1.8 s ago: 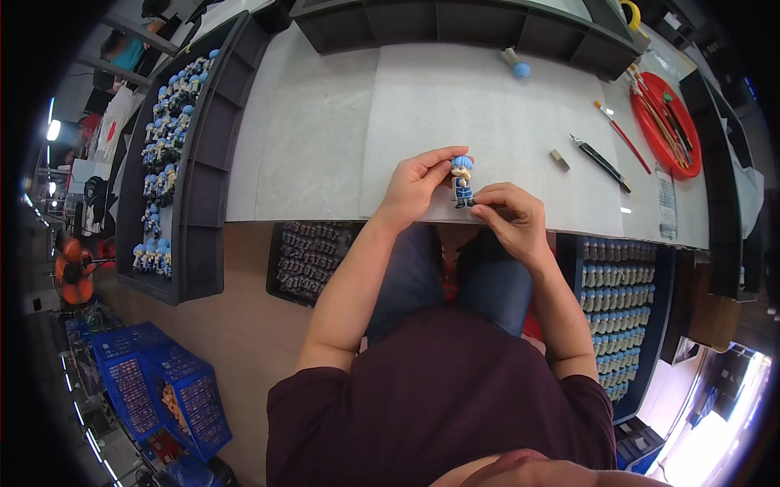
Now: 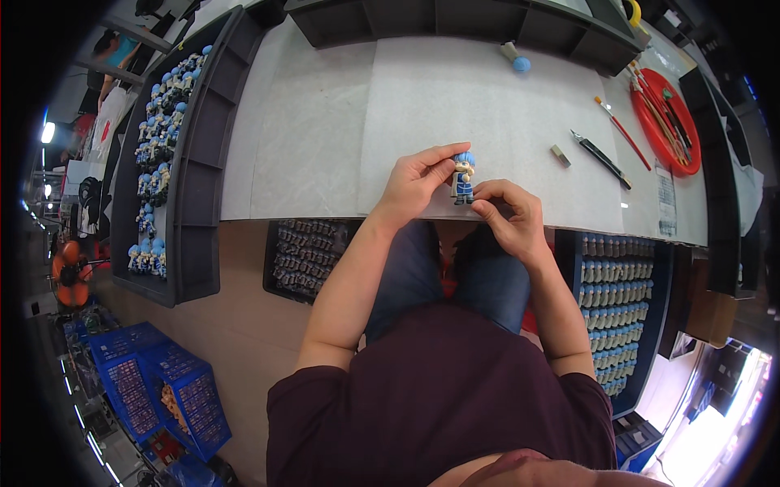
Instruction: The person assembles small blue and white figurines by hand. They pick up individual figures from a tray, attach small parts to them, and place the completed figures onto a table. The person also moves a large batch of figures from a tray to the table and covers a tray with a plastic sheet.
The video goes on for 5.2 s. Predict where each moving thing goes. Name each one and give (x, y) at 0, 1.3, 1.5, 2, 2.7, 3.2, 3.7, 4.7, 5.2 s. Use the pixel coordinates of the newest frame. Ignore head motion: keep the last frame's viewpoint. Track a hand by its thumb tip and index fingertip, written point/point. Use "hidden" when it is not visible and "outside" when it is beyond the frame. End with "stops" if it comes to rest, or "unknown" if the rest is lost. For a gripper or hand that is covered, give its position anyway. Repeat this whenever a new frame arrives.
blue-haired figurine: (463, 178) (462, 181) (461, 176) (460, 177) (439, 166) (440, 160) (448, 160) (452, 170) (445, 175)
left hand: (455, 166)/(467, 147) (467, 194)/(470, 159) (467, 192)/(469, 151) (459, 188)/(461, 148) (447, 175)/(440, 142) (447, 170)/(439, 143) (459, 173)/(449, 146) (458, 183)/(451, 168) (447, 182)/(443, 165)
right hand: (474, 203)/(479, 196) (471, 208)/(479, 201) (470, 206)/(480, 198) (469, 206)/(480, 195) (602, 151)/(607, 133) (547, 180)/(550, 164) (532, 180)/(534, 170) (527, 186)/(531, 177) (513, 204)/(525, 179)

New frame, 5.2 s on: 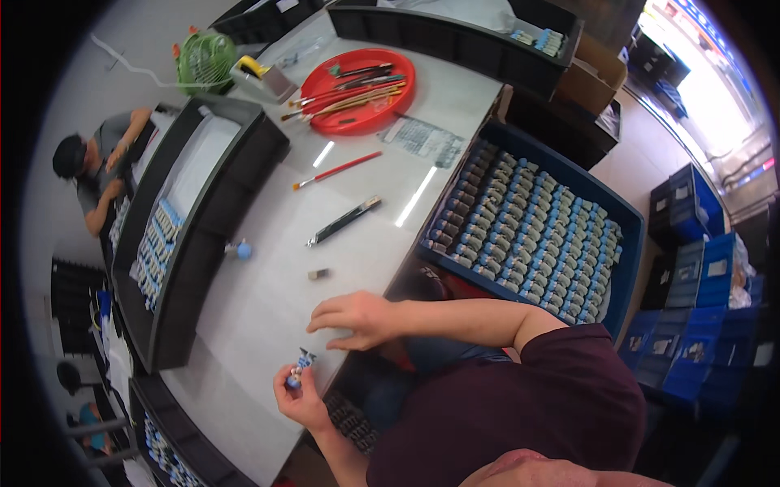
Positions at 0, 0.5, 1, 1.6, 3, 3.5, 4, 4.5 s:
blue-haired figurine: (300, 369) (311, 304) (477, 2) (531, 40) hidden hidden hidden hidden
blue-haired figurine: (238, 250) (238, 250) (238, 250) (238, 250) (238, 280) (283, 369) (276, 356) (277, 356)
left hand: (306, 369)/(292, 367) (297, 311)/(300, 303) (361, 232)/(360, 221) (376, 185)/(376, 182) (320, 394)/(317, 384) (275, 365)/(273, 349) (262, 354)/(263, 338) (264, 353)/(264, 337)
right hand: (335, 345)/(315, 331) (328, 303)/(310, 288) (483, 9)/(487, 8) (531, 39)/(538, 40) (249, 275)/(234, 261) (296, 351)/(280, 350) (293, 342)/(286, 339) (296, 343)/(286, 335)

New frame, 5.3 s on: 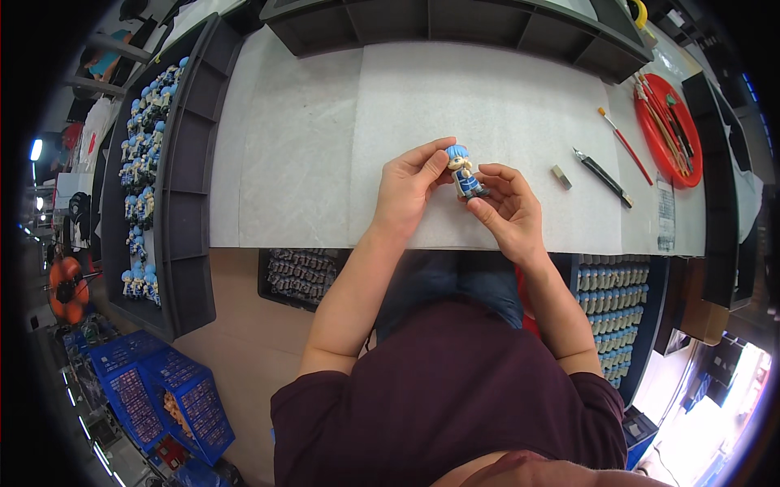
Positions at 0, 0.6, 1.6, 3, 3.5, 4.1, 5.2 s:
blue-haired figurine: (464, 172) (464, 173) (466, 176) (615, 243) (615, 404) (583, 408) (579, 407)
left hand: (442, 151)/(455, 140) (442, 151)/(456, 141) (452, 161)/(455, 145) (440, 170)/(446, 148) (418, 151)/(426, 136) (423, 153)/(429, 138) (416, 153)/(425, 138)
right hand: (470, 203)/(479, 168) (469, 204)/(481, 167) (473, 204)/(486, 170) (581, 241)/(598, 221) (609, 407)/(612, 408) (576, 404)/(577, 409) (575, 404)/(575, 406)

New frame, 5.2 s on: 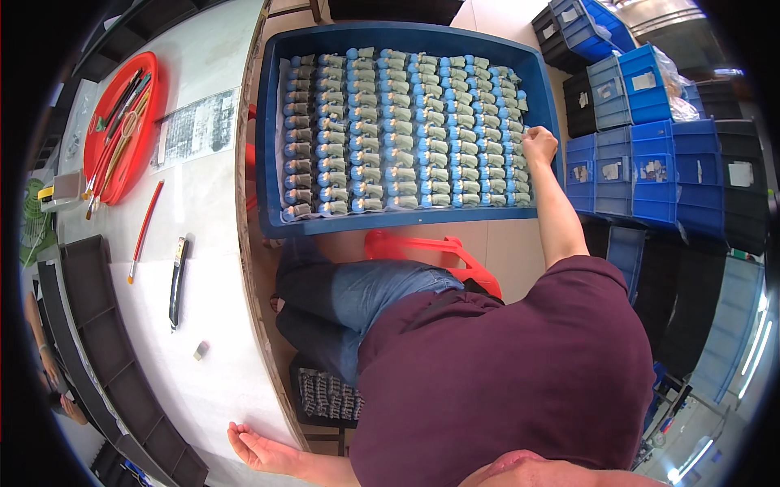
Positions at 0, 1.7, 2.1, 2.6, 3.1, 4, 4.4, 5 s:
right hand: (523, 133)/(527, 132) (532, 127)/(532, 115) (531, 133)/(531, 114) (532, 143)/(531, 115) (528, 138)/(529, 123) (529, 144)/(532, 133) (527, 142)/(525, 123) (439, 79)/(430, 64)

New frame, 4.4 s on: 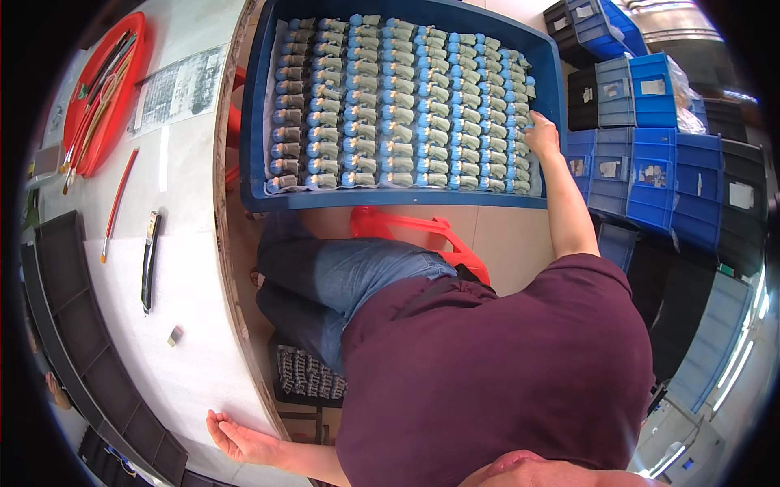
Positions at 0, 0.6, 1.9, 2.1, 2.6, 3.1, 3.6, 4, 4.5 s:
bunch of blue-haired figurines: hidden hidden (123, 409) (123, 409) (127, 389) (131, 384) (132, 379) (130, 373) (108, 396)
bunch of blue-haired figurines: hidden hidden (109, 372) (109, 372) (114, 366) (116, 364) (114, 362) (108, 357) (87, 378)
left hand: (219, 426)/(207, 416) (230, 405)/(220, 401) (134, 432)/(124, 428) (136, 413)/(116, 404) (147, 397)/(112, 378) (152, 397)/(114, 378) (153, 396)/(112, 373) (150, 391)/(110, 367) (125, 414)/(95, 398)
right hand: (529, 129)/(529, 110) (449, 53)/(441, 37) (123, 367)/(102, 371) (122, 365)/(104, 372) (127, 365)/(107, 367) (128, 366)/(107, 365) (127, 366)/(109, 364) (119, 363)/(102, 356) (99, 386)/(83, 378)

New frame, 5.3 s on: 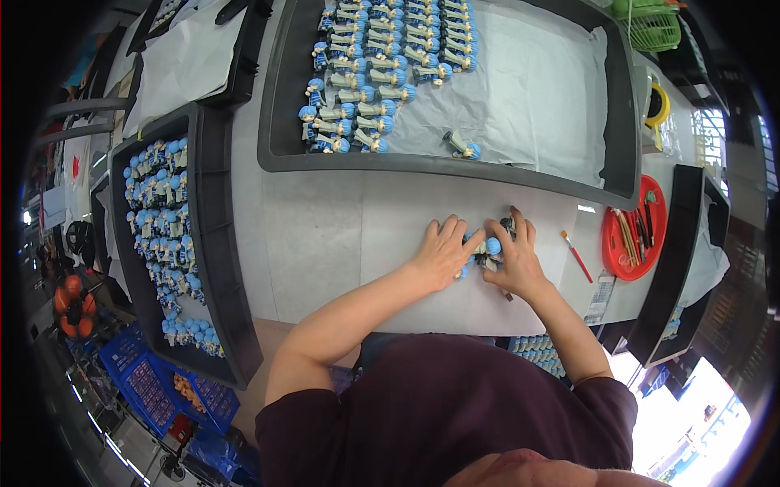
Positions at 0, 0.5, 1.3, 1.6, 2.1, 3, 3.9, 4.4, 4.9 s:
small bunch of blue-haired figurines: (462, 146) (456, 145) (428, 74) (437, 79) (463, 235) (470, 225) stops
bunch of blue-haired figurines: (374, 125) (375, 126) (392, 122) (393, 121) (387, 117) (438, 241) (416, 252) stops
bunch of blue-haired figurines: (335, 121) (335, 121) (335, 121) (335, 121) (335, 121) (335, 121) (338, 121) (435, 200) (489, 255)
left hand: (454, 270)/(478, 233) (377, 130)/(409, 91) (368, 148)/(398, 123) (367, 147)/(400, 125) (367, 140)/(387, 115) (424, 272)/(435, 256) (306, 135)/(330, 92) (312, 136)/(336, 100) (306, 128)/(319, 104)
right hand: (491, 270)/(493, 228) (466, 149)/(459, 118) (436, 88)/(422, 68) (440, 91)/(435, 70) (469, 240)/(465, 222) (425, 150)/(410, 134) (354, 139)/(348, 107) (459, 223)/(448, 173) (495, 280)/(489, 253)

